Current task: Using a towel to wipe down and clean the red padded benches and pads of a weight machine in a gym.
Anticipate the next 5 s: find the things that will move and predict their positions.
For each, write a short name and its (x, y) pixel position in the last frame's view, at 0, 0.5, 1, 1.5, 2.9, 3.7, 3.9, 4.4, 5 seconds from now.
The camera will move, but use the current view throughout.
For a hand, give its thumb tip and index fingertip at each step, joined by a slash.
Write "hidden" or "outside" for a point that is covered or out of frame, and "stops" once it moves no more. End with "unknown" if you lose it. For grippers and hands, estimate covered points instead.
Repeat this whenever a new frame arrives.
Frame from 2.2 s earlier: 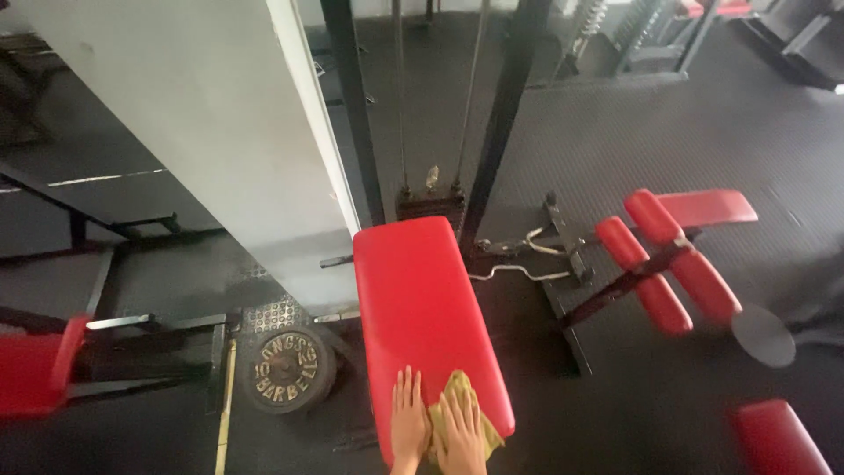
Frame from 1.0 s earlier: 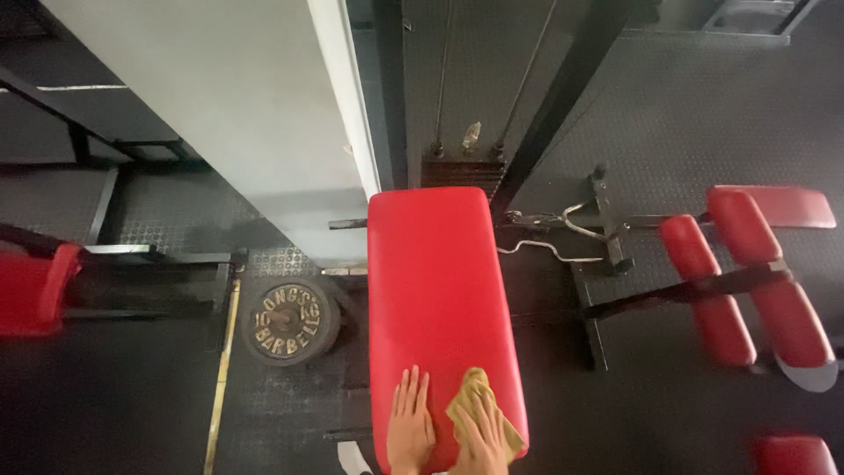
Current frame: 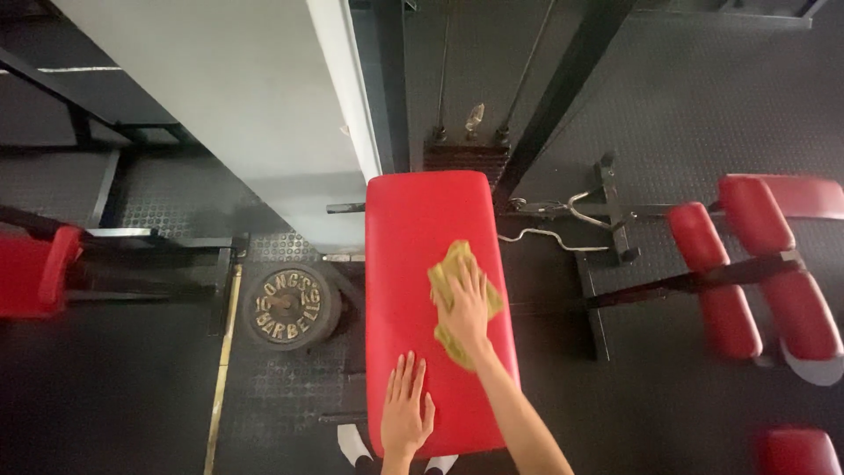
yellow-green towel: (463, 301) (463, 380) (446, 245) (472, 333) (489, 248) (494, 263) (485, 216) (476, 169) (496, 305)
left hand: (429, 396)/(423, 360) (426, 392)/(422, 356) (426, 388)/(423, 353) (429, 383)/(424, 348) (469, 325)/(466, 293) (471, 317)/(467, 286) (471, 320)/(469, 287) (466, 318)/(466, 284) (474, 320)/(463, 292)
right hand: (435, 290)/(439, 267) (443, 376)/(442, 340) (418, 230)/(425, 205) (466, 336)/(472, 303) (474, 245)/(466, 229) (483, 242)/(484, 217) (476, 193)/(477, 173) (466, 149)/(472, 130) (485, 317)/(477, 288)

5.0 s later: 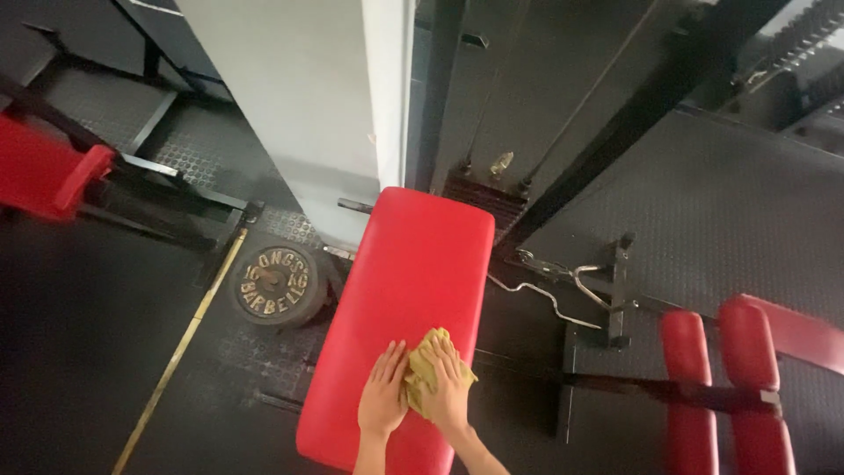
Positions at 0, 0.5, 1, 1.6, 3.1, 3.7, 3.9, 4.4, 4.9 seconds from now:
yellow-green towel: (437, 372) (435, 370) (443, 375) (463, 288) (464, 309) (442, 366) (457, 406) (424, 371) (417, 389)
left hand: (409, 381)/(407, 349) (408, 380)/(404, 347) (399, 413)/(400, 380) (420, 448)/(383, 451) (411, 405)/(381, 414) (435, 371)/(377, 367) (424, 393)/(416, 401) (405, 401)/(384, 401) (395, 415)/(309, 428)
right hand: (423, 379)/(424, 349) (410, 378)/(419, 350) (425, 375)/(415, 358) (434, 287)/(440, 262) (478, 281)/(465, 271) (473, 318)/(445, 320) (478, 306)/(434, 297) (447, 308)/(441, 307) (435, 310)/(424, 292)

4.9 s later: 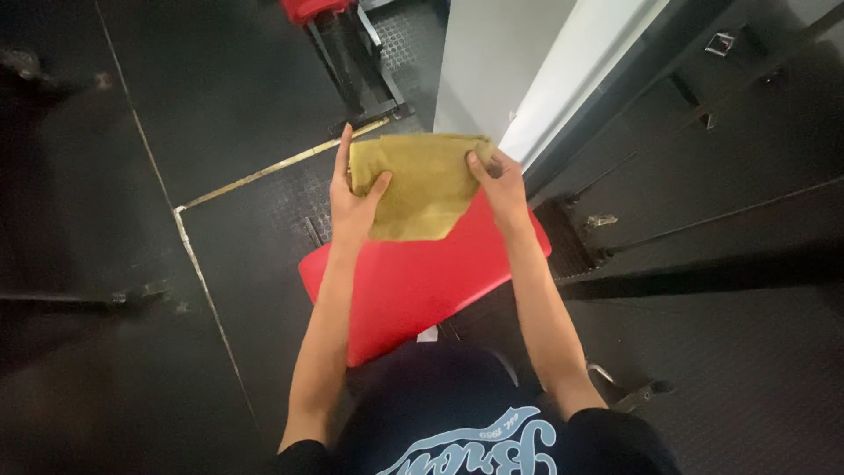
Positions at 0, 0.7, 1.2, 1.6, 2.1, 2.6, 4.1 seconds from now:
yellow-green towel: (415, 185) (430, 257) (448, 255) (441, 255) (442, 261) (452, 229) (383, 257)
left hand: (393, 175)/(348, 127) (408, 294)/(399, 287) (432, 243)/(410, 216) (431, 270)/(429, 244) (364, 274)/(355, 253) (377, 282)/(364, 260) (348, 275)/(338, 262)
right hand: (467, 153)/(471, 146) (470, 284)/(462, 276) (474, 251)/(483, 216) (436, 263)/(433, 245) (428, 296)/(427, 268) (460, 238)/(455, 216) (375, 268)/(352, 246)

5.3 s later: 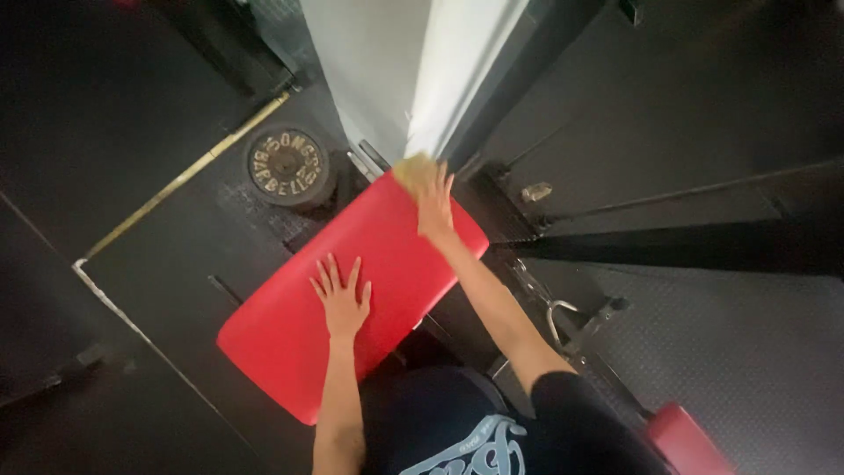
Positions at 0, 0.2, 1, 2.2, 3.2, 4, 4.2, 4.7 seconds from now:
yellow-green towel: (421, 179) (428, 165) (453, 199) (432, 293) (474, 252) (448, 274) (484, 238) (387, 340)
left hand: (371, 283)/(360, 257) (377, 282)/(360, 254) (379, 282)/(360, 253) (386, 290)/(390, 261) (396, 275)/(398, 253) (398, 270)/(402, 251) (398, 269)/(403, 251) (392, 266)/(405, 251)
right hand: (419, 237)/(418, 177) (429, 217)/(416, 160) (435, 203)/(430, 166) (422, 294)/(447, 281) (476, 244)/(495, 233) (456, 255)/(481, 247) (490, 223)/(510, 216) (374, 334)/(396, 312)

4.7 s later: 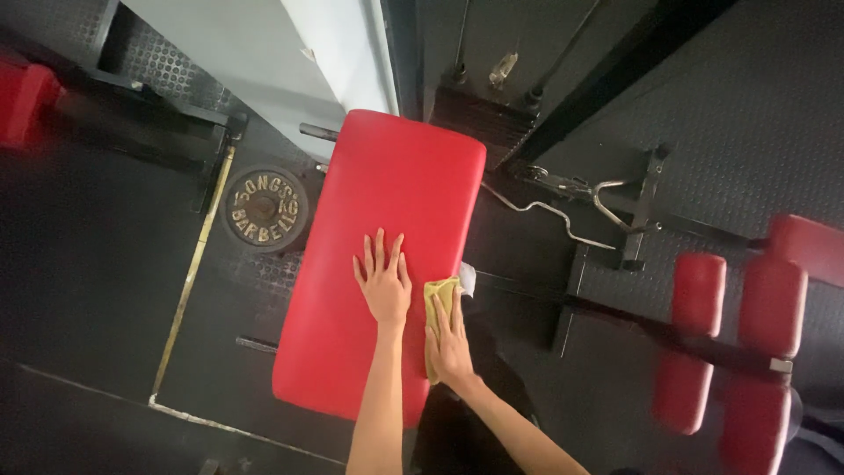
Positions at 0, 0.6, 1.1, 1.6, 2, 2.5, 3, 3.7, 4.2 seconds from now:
yellow-green towel: (442, 326) (470, 173) (445, 277) (437, 140) (420, 187) (400, 208) (365, 162) (413, 179) (383, 125)
left hand: (400, 256)/(402, 235) (390, 261)/(377, 234) (410, 256)/(375, 228) (407, 253)/(375, 228) (405, 254)/(367, 228) (406, 252)/(366, 226) (404, 248)/(368, 225) (408, 247)/(372, 222) (403, 251)/(367, 228)
right hand: (427, 328)/(433, 295) (443, 151)/(462, 132) (425, 290)/(415, 264) (407, 134)/(403, 109) (412, 218)/(394, 194) (379, 219)/(345, 198) (325, 172)/(320, 160) (377, 181)/(367, 152) (343, 119)/(344, 93)

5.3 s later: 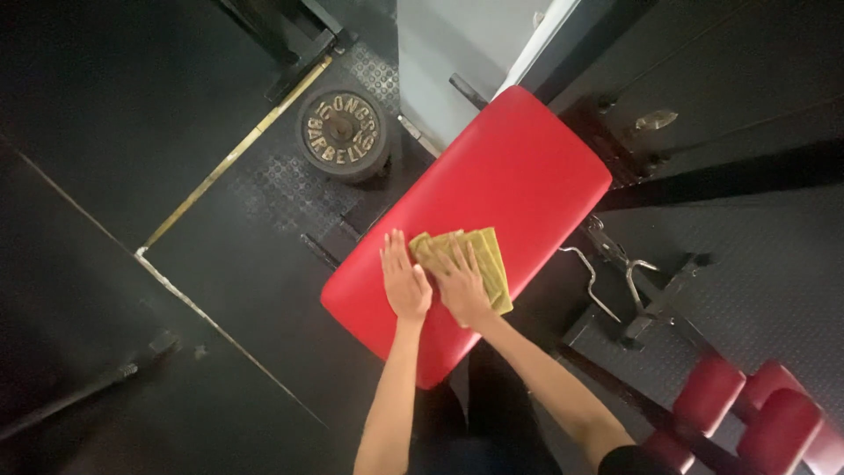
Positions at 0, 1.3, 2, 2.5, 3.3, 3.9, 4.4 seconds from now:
yellow-green towel: (466, 269) (526, 228) (441, 335) (505, 266) (426, 347) (526, 226) (545, 214)
left hand: (418, 264)/(402, 233) (432, 270)/(432, 245) (440, 271)/(430, 240) (437, 273)/(432, 241) (438, 265)/(425, 235) (443, 269)/(430, 241) (444, 268)/(433, 236)
right hand: (439, 279)/(426, 265) (512, 224)/(532, 200) (416, 349)/(442, 324) (496, 261)/(530, 249) (407, 348)/(438, 332) (524, 213)/(549, 203) (535, 209)/(560, 191)

